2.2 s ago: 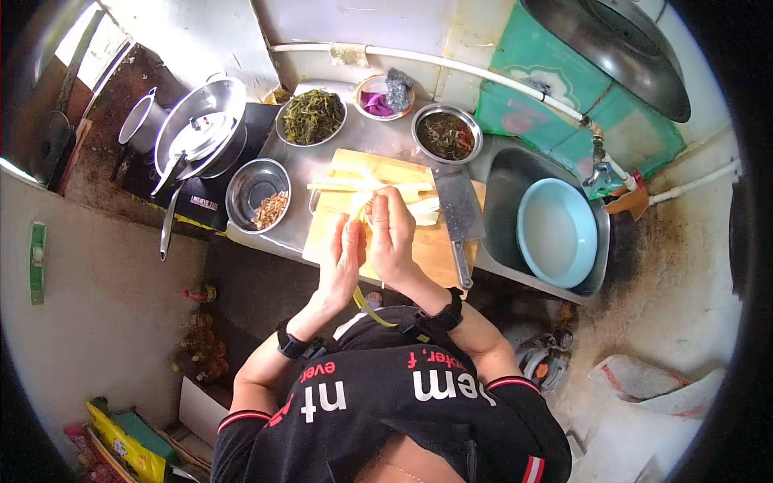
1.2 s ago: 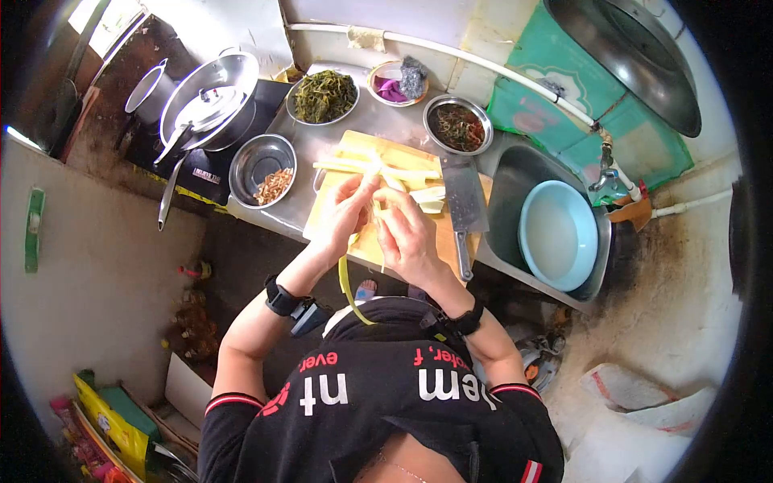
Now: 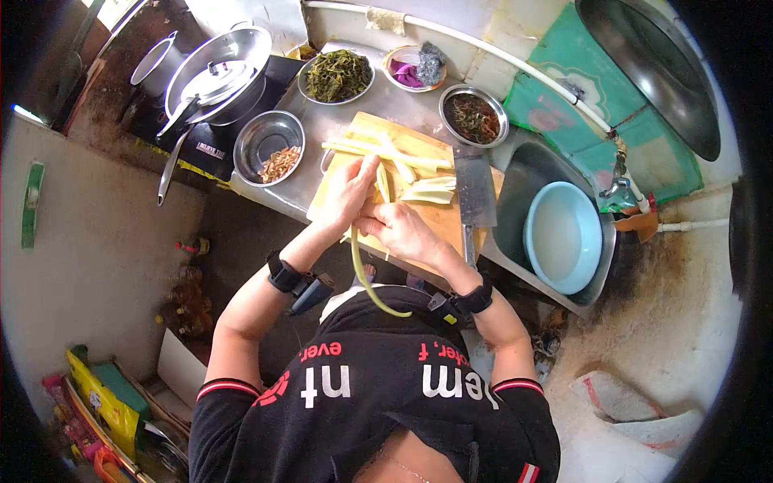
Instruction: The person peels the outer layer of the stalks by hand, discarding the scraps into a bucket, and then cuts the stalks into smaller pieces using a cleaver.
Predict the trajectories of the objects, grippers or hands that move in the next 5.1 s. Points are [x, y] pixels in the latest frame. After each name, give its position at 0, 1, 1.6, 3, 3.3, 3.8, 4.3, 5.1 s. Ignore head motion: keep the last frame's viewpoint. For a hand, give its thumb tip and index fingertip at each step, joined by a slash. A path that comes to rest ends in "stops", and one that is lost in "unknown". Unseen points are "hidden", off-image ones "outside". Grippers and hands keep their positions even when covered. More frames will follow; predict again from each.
long curved pale green stalk: [355, 229] [363, 222] [359, 205] hidden hidden hidden hidden hidden
thin stalk peel scraps: [380, 242] hidden hidden [486, 385] [484, 405] [471, 416] [476, 412] [477, 408]
left hand: [375, 157]/[376, 180] [362, 173]/[372, 182] [354, 158]/[360, 178] [465, 211]/[480, 198] [506, 419]/[509, 411] [496, 434]/[495, 431] [497, 430]/[493, 428] [478, 382]/[475, 376]
right hand: [359, 225]/[362, 219] [379, 180]/[375, 199] [356, 214]/[366, 218] [516, 399]/[512, 386] [522, 441]/[518, 413] [499, 451]/[501, 435] [480, 460]/[486, 460] [467, 422]/[473, 420]

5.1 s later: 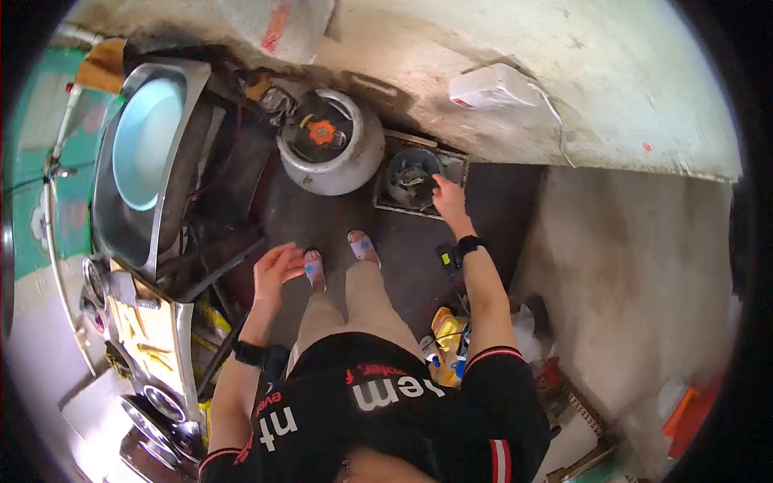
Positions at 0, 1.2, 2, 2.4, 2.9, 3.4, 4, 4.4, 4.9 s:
steel cleaver: [127, 292] [123, 292] [110, 292] [125, 324] [140, 332] [136, 327] [136, 326] [145, 332] [146, 333]
short thick pale stalk piece: [141, 324] [141, 324] [136, 319] [152, 337] [152, 340] [152, 341] stops
left hand: [288, 251]/[292, 246] [157, 351]/[141, 351] [140, 323]/[136, 324] [159, 342]/[150, 339] [160, 344]/[153, 342] [156, 343]/[149, 341] [156, 344]/[149, 344] stops
right hand: [435, 193]/[434, 182] [149, 301]/[127, 297] [120, 296]/[116, 287] [120, 316]/[119, 312] [134, 319]/[128, 316] [130, 316]/[126, 313] [134, 316]/[130, 313] stops

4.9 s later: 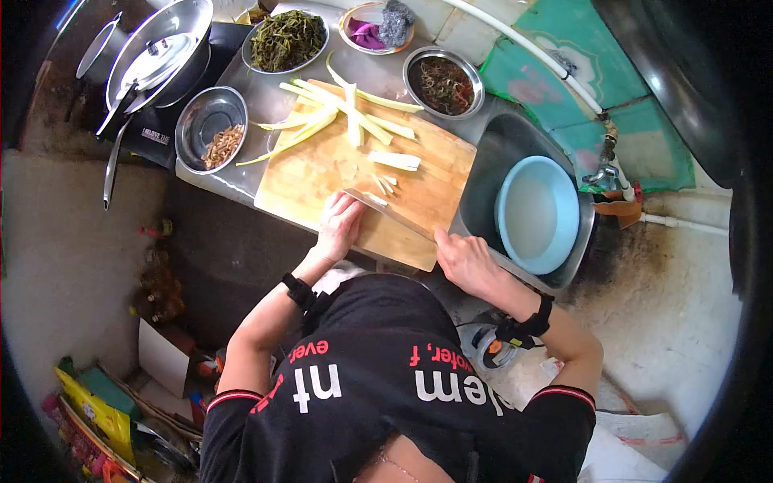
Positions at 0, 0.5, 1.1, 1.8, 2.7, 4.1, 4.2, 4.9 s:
steel cleaver: [399, 219] [394, 198] [390, 201] [381, 211] [383, 212] [377, 216] [376, 216] [366, 213]
short thick pale stalk piece: [360, 200] [363, 202] [361, 203] [351, 204] [354, 204] [343, 205] [343, 204] hidden
left hand: [361, 212]/[364, 205] [353, 221]/[360, 206] [351, 219]/[358, 207] [344, 218]/[350, 203] [348, 213]/[354, 201] [341, 214]/[342, 206] stops
right hand: [441, 251]/[442, 238] [432, 235]/[436, 228] [425, 233]/[431, 228] [424, 234]/[428, 229] [424, 244]/[430, 238] [416, 245]/[423, 237] [416, 245]/[422, 237] [403, 237]/[411, 232]

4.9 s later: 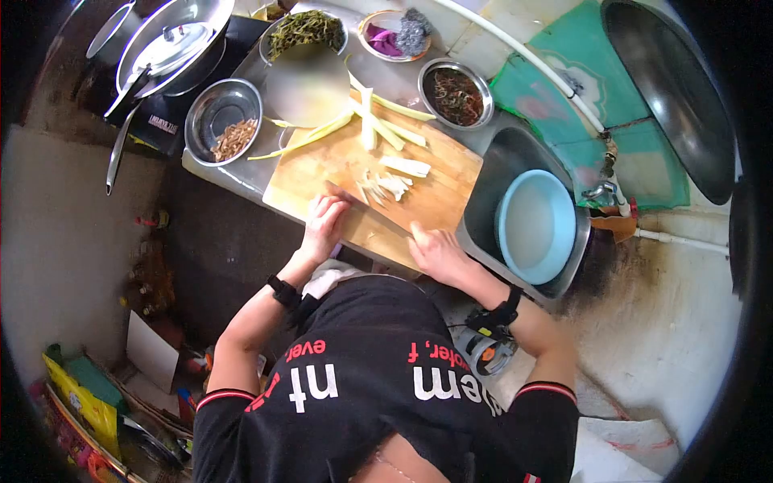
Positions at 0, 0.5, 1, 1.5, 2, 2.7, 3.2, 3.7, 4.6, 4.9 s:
steel cleaver: [377, 215] [468, 193] [381, 231] [415, 206] [397, 216] [397, 200] [391, 214] [391, 218] [380, 215] [380, 213]
short thick pale stalk piece: [406, 167] [413, 163] [330, 137] [374, 199] [368, 199] [371, 201] [367, 203] [366, 203] [357, 202] [358, 202]
left hand: [347, 213]/[348, 206] [400, 171]/[412, 161] [315, 152]/[323, 137] [365, 211]/[370, 201] [368, 209]/[372, 200] [367, 210]/[371, 204] [366, 211]/[369, 205] [362, 213]/[367, 203] [353, 213]/[359, 203] [356, 211]/[358, 202]
right hand: [411, 240]/[419, 236] [481, 241]/[486, 240] [417, 253]/[426, 253] [450, 239]/[459, 237] [438, 254]/[442, 249] [428, 236]/[433, 229] [424, 246]/[430, 241] [425, 256]/[432, 250] [412, 249]/[418, 244] [415, 247]/[422, 243]

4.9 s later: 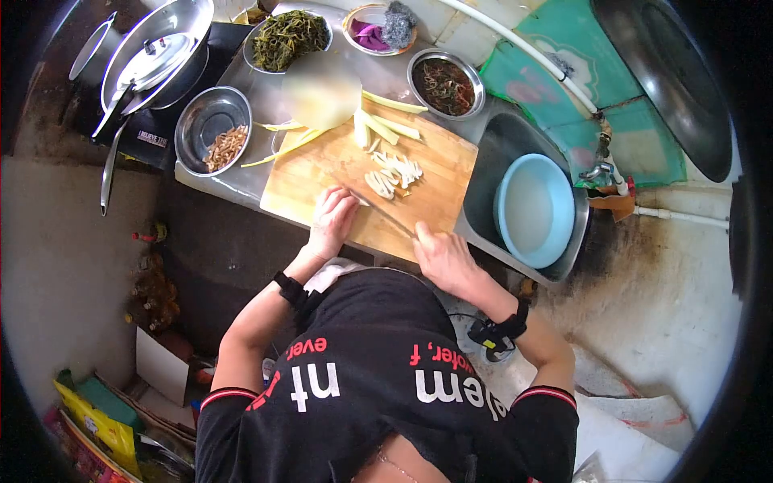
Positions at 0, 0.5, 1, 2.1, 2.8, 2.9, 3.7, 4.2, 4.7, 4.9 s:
steel cleaver: [379, 210] [374, 200] [371, 212] [375, 214] [365, 197] [364, 199] [437, 174] [386, 218] [418, 183] [421, 188]
short thick pale stalk piece: [356, 200] [354, 201] [344, 202] [341, 201] [342, 202] [342, 203] hidden hidden hidden hidden
long straight pale green stalk: [372, 123] [372, 123] [372, 123] [372, 123] [372, 123] [372, 123] [372, 123] [347, 85] [329, 199] [328, 192]
pile of pale stalk slices: [394, 174] [394, 174] [394, 174] [394, 174] [394, 174] [394, 174] [394, 174] [394, 174] [397, 159] [398, 154]
left hand: [355, 210]/[356, 201] [344, 210]/[346, 201] [345, 210]/[347, 202] [341, 217]/[344, 203] [338, 213]/[339, 204] [339, 211]/[341, 203] [378, 149]/[390, 133] [353, 96]/[383, 76] [369, 199]/[379, 193] [372, 201]/[376, 193]
right hand: [417, 242]/[424, 237] [410, 230]/[415, 223] [410, 243]/[415, 235] [410, 241]/[418, 236] [404, 231]/[409, 224] [406, 227]/[414, 222] [459, 219]/[467, 222] [421, 243]/[428, 240] [449, 210]/[459, 212] [453, 221]/[462, 223]

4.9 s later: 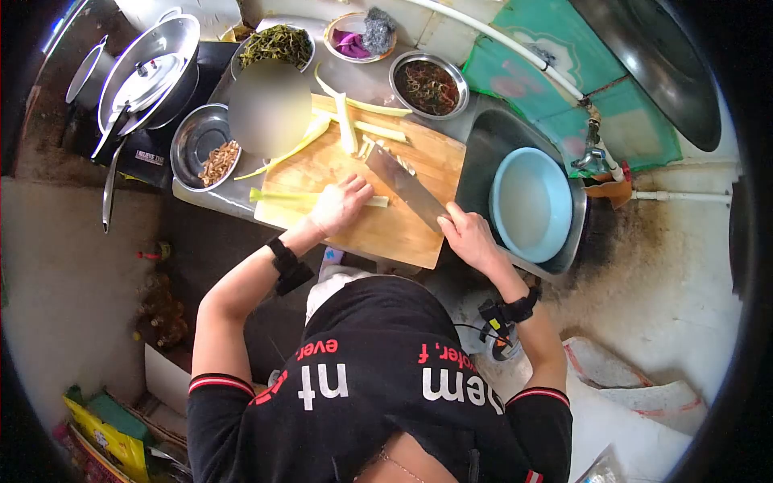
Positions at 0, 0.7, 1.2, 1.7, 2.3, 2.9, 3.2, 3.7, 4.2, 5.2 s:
steel cleaver: [408, 190] [407, 207] [394, 189] [398, 199] [393, 206] [378, 195] [381, 206] [382, 186] [378, 193] [373, 205]
left hand: [362, 206]/[366, 198] [363, 207]/[365, 202] [366, 210]/[368, 203] [365, 208]/[366, 203] [352, 206]/[353, 201] [351, 208]/[352, 202] [350, 209]/[351, 201] [347, 212]/[352, 201] [348, 212]/[356, 200] [335, 210]/[337, 201]
right hand: [443, 219]/[452, 221] [446, 233]/[453, 228] [430, 222]/[436, 216] [435, 225]/[440, 219] [434, 228]/[439, 223] [415, 219]/[421, 212] [424, 227]/[429, 220] [418, 214]/[425, 209] [418, 213]/[424, 207] [418, 224]/[426, 216]

